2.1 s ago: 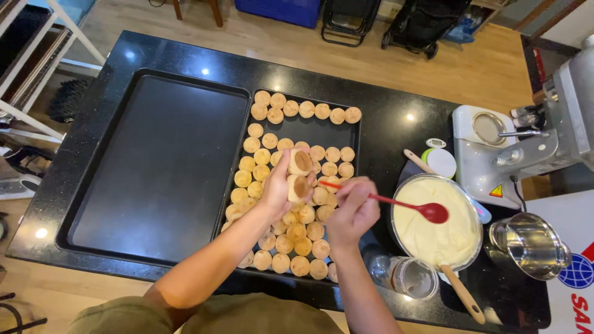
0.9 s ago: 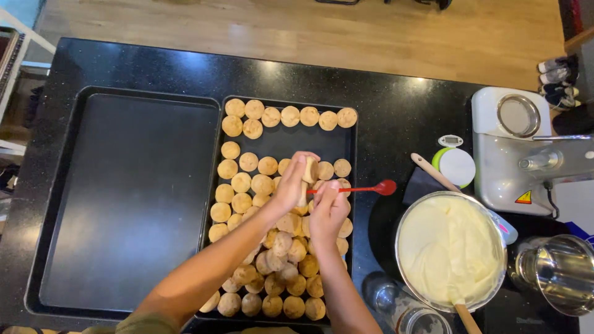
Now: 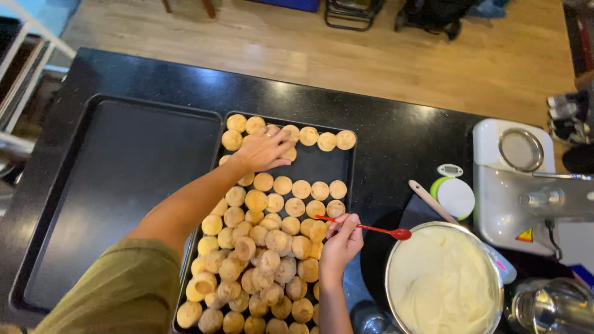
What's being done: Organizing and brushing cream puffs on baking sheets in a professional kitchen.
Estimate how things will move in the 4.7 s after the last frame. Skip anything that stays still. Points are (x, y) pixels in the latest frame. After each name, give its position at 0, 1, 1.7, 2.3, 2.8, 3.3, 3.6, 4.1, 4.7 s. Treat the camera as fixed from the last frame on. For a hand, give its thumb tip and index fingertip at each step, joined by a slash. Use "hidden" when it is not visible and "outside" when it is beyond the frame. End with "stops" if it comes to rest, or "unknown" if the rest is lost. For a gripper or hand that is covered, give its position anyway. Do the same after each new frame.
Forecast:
red long-handled plastic spoon: (366, 227) (162, 263) (166, 161) outside outside outside outside outside outside
empty black baking sheet: (116, 204) (146, 233) (120, 255) outside outside outside outside outside hidden
pair of cream puffs: (281, 153) (270, 204) stops
left hand: (289, 164)/(290, 144) (85, 321)/(84, 327) outside outside outside outside outside outside outside
right hand: (355, 217)/(338, 223) (186, 240)/(193, 243) (186, 165)/(202, 164) outside outside outside outside outside outside

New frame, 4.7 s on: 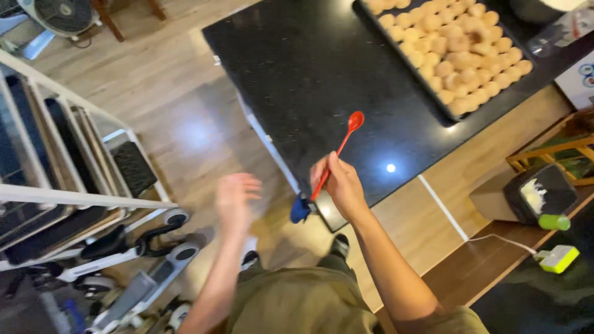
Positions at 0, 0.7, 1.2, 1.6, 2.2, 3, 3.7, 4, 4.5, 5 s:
red long-handled plastic spoon: (339, 151) (552, 141) outside outside outside outside outside stops
left hand: (234, 177)/(247, 177) (589, 171)/(585, 182) outside (589, 104)/(581, 111) outside outside outside outside outside (505, 93)/(500, 96)
right hand: (334, 155)/(320, 177) outside outside outside outside outside outside outside outside (555, 46)/(541, 52)

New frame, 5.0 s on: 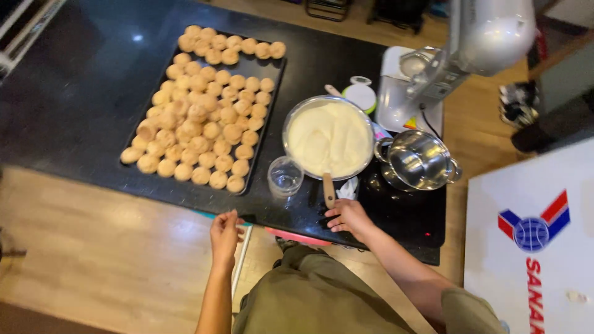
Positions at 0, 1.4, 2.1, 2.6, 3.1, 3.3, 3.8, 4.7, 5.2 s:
clear plastic piping bag: hidden outside outside outside outside outside outside (565, 305) (535, 270)
left hand: (234, 213)/(235, 214) (499, 275)/(498, 281) outside outside outside outside (581, 307)/(571, 308) (549, 240)/(543, 246) (511, 204)/(508, 214)
right hand: (337, 205)/(331, 204) outside outside outside outside outside outside outside outside

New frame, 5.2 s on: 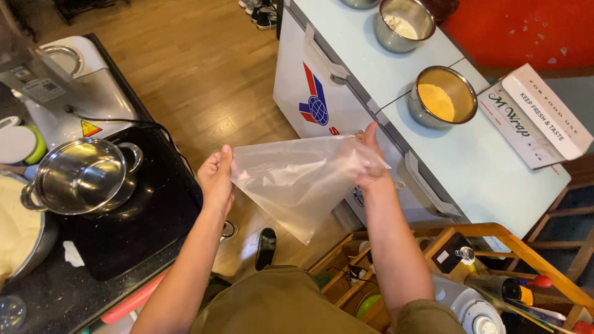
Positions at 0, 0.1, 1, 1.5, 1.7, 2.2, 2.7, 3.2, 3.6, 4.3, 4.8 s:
clear plastic piping bag: (302, 181) (293, 182) (272, 179) (238, 168) (190, 210) outside outside outside outside outside outside
steel bowl of cream: (17, 227) (17, 227) (17, 227) (17, 227) (17, 227) (17, 227) (17, 227) (17, 227) (17, 227) (17, 227) outside
left hand: (225, 148)/(233, 157) (220, 151)/(226, 158) (255, 169)/(253, 165) (220, 185)/(216, 179) (204, 256)/(205, 236) outside outside outside outside outside outside
right hand: (376, 126)/(348, 141) (362, 128)/(343, 143) (313, 135)/(302, 156) (236, 184)/(221, 177) (171, 188)/(160, 169) outside outside outside outside outside (35, 313)/(79, 272)

